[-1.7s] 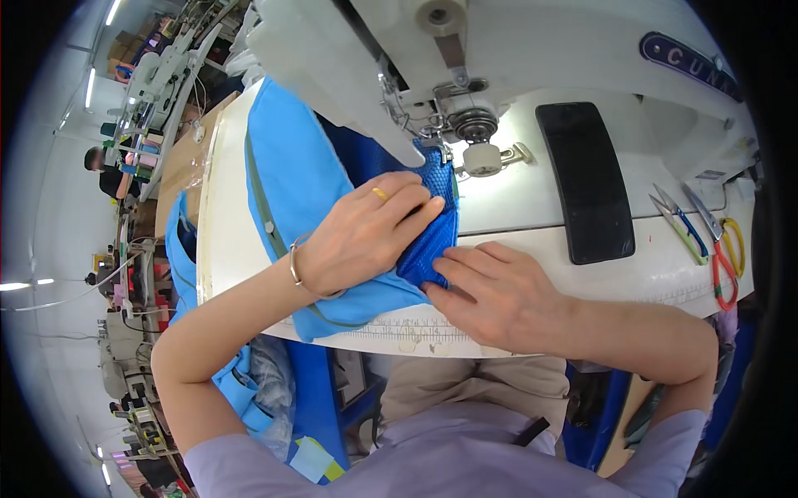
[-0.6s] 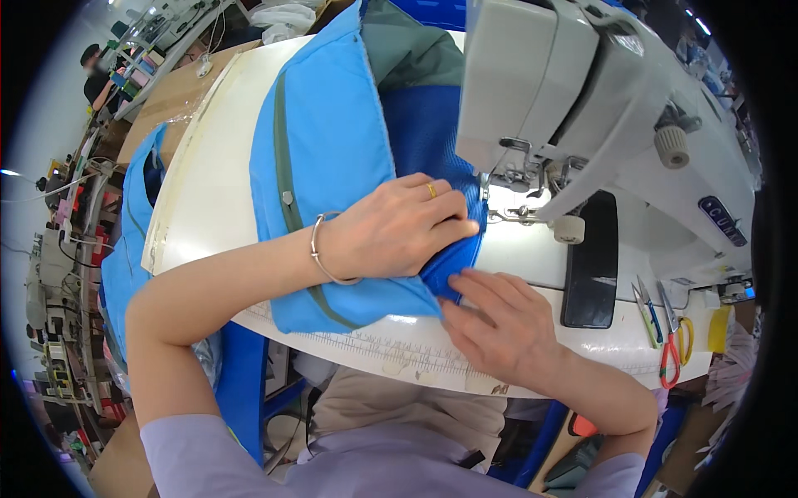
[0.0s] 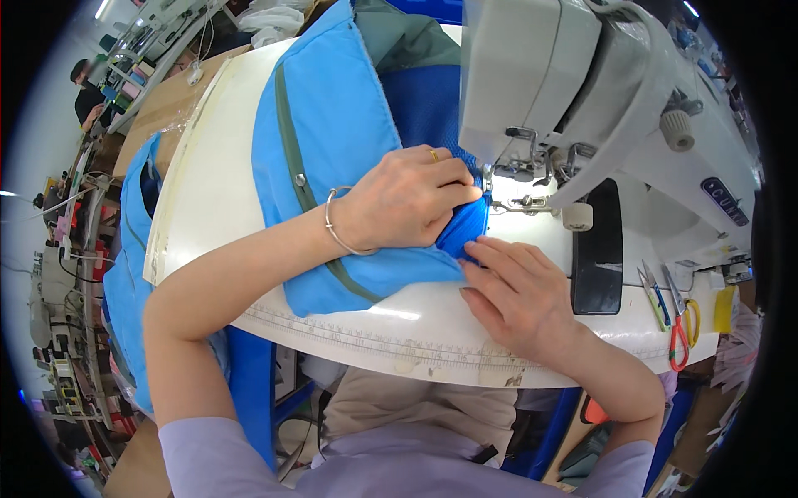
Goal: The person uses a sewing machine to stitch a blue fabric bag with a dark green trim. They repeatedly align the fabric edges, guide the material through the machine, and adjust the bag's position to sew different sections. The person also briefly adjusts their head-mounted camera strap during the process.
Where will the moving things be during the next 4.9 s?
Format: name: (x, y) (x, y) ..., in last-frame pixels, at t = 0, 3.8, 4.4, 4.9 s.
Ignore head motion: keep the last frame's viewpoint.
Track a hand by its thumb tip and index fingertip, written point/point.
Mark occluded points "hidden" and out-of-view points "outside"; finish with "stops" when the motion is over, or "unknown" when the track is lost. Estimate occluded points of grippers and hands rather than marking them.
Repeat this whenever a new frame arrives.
blue fabric bag with green zipper: (364, 147) (328, 210) (312, 286) (303, 283)
left hand: (445, 202)/(474, 196) (288, 120)/(275, 107) (303, 194)/(289, 181) (294, 201)/(285, 195)
right hand: (470, 293)/(465, 266) (488, 496)/(503, 497) (317, 200)/(323, 186) (324, 208)/(321, 197)

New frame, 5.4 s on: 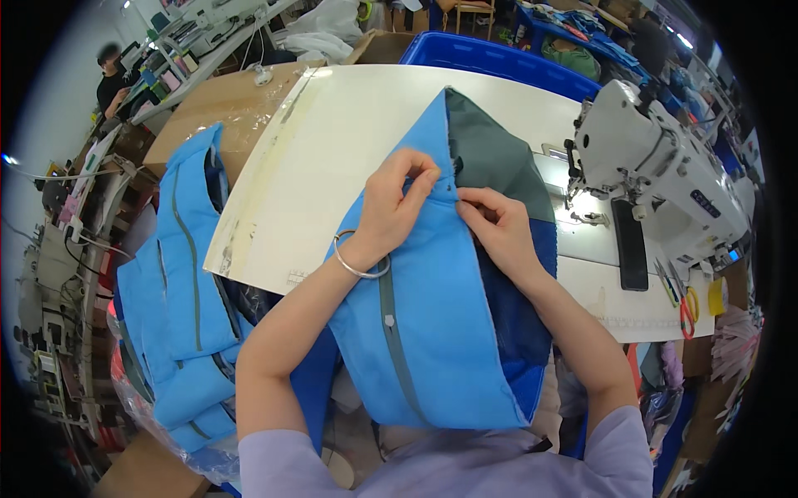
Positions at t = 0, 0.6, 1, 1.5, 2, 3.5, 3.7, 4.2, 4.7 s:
blue fabric bag with green zipper: (443, 274) (397, 243) (431, 256) (390, 208) (393, 156) hidden hidden hidden hidden
blue fabric bag with green zipper: (194, 247) (194, 247) (194, 247) (194, 247) (194, 247) (197, 243) (203, 243) (189, 257) (100, 260)
left hand: (431, 174)/(429, 171) (373, 144)/(372, 141) (397, 347)/(403, 299) (393, 233)/(388, 194) (400, 145)/(389, 120) (214, 268)/(200, 270) (213, 272)/(202, 271) (157, 268)/(158, 270) unknown
right hand: (459, 209)/(453, 198) (554, 317)/(559, 304) (552, 318)/(558, 304) (558, 319)/(558, 306) (561, 320)/(557, 305) (570, 308)/(567, 296) (574, 307)/(570, 294) (567, 303)/(563, 292) (564, 304)/(563, 294)

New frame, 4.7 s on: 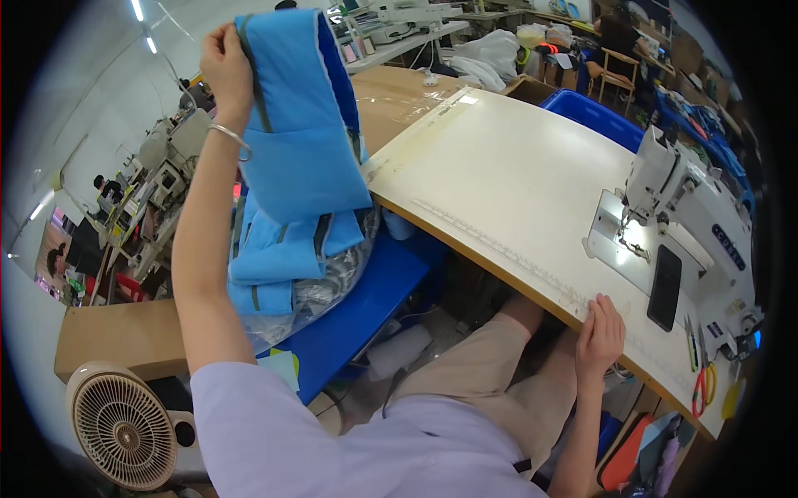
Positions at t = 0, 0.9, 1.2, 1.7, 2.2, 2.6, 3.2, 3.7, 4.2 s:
blue fabric bag with green zipper: (302, 118) (587, 194) (532, 234) (542, 230) (550, 236) (561, 233) (532, 253) (524, 256) (509, 259)
left hand: (232, 26)/(235, 29) (552, 13)/(547, 5) (567, 236)/(582, 235) (586, 224)/(605, 215) (599, 224)/(602, 220) (593, 226)/(605, 227) (585, 244)/(602, 240) (584, 247)/(612, 247) (529, 300)/(538, 304)
right hand: (596, 313)/(597, 303) (528, 303)/(539, 280) (532, 300)/(547, 277) (548, 314)/(565, 288) (563, 307)/(577, 284) (534, 369)/(550, 350) (504, 347)/(489, 361) (491, 362)/(481, 372) (488, 370)/(491, 368)

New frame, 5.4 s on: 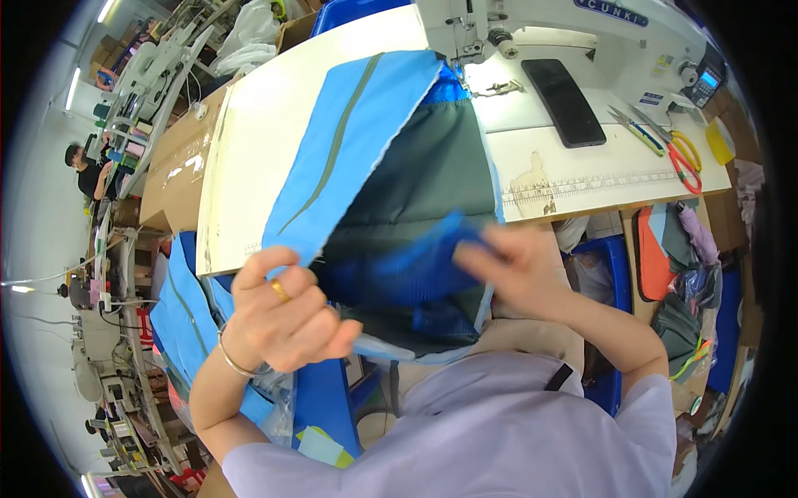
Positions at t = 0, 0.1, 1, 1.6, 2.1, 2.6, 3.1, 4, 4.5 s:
blue fabric bag with green zipper: (387, 205) (391, 203) (401, 172) (383, 185) (382, 179) (381, 168) (382, 157) (381, 146) (380, 145)
left hand: (346, 306)/(309, 320) (324, 270)/(294, 292) (418, 108)/(420, 111) (443, 153)/(462, 120) (461, 153)/(480, 118) (462, 152)/(475, 115) (454, 130)/(455, 115) (463, 130)/(452, 99) (452, 112)/(437, 133)
right hand: (468, 263)/(478, 258) (503, 161)/(486, 153) (456, 274)/(462, 255) (438, 309)/(448, 333) (489, 293)/(504, 290) (494, 154)/(482, 134) (492, 151)/(481, 128) (491, 143)/(468, 132) (494, 152)/(476, 125)

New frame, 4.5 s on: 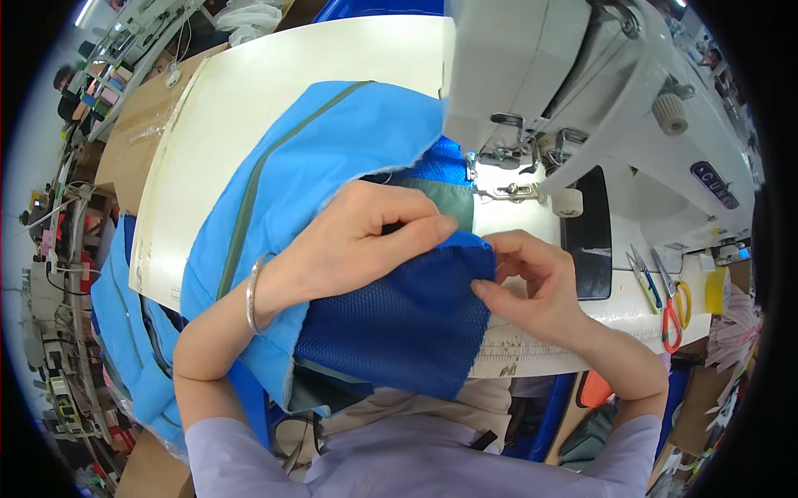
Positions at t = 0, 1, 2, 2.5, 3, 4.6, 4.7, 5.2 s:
blue fabric bag with green zipper: (330, 243) (343, 237) (346, 246) (347, 250) (342, 252) (355, 242) (348, 241) (349, 241)
left hand: (440, 230)/(412, 245) (460, 262)/(458, 247) (446, 176)/(446, 166) (441, 181)/(435, 170) (440, 185)/(443, 169) (444, 236)/(456, 220) (449, 239)/(458, 225) (439, 213)/(435, 206)
right hand: (475, 286)/(467, 245) (478, 276)/(477, 247) (453, 320)/(460, 304) (453, 320)/(463, 305) (451, 333)/(468, 308) (472, 255)/(463, 241) (473, 254)/(468, 243) (458, 277)/(464, 252)

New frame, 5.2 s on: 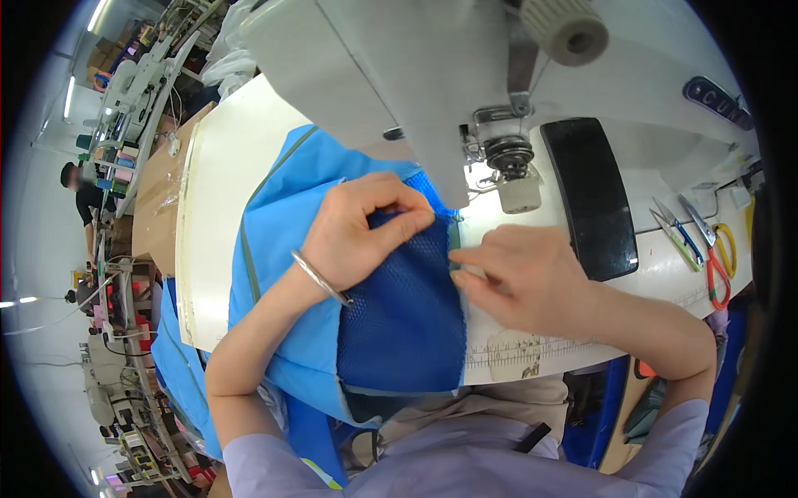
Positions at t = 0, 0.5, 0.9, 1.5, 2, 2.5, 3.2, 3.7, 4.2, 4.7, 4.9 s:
blue fabric bag with green zipper: (343, 274) (348, 279) (346, 279) (339, 277) (336, 269) (344, 270) (348, 269) (343, 295) (346, 328) (348, 308) (350, 307)
left hand: (425, 224)/(421, 217) (431, 213)/(424, 195) (437, 213)/(431, 198) (419, 243)/(450, 211) (418, 231)/(442, 206) (421, 204)/(440, 183) (421, 199)/(439, 174) (373, 310)/(393, 270) (430, 310)/(448, 271) (420, 285)/(453, 283) (423, 285)/(441, 284)
right hand: (459, 284)/(462, 257) (458, 301)/(459, 272) (465, 309)/(461, 280) (474, 295)/(453, 269) (477, 283)/(456, 259) (483, 255)/(458, 233) (487, 250)/(460, 230) (495, 355)/(471, 346) (376, 416)/(367, 387) (391, 438)/(400, 437) (419, 446)/(420, 433)

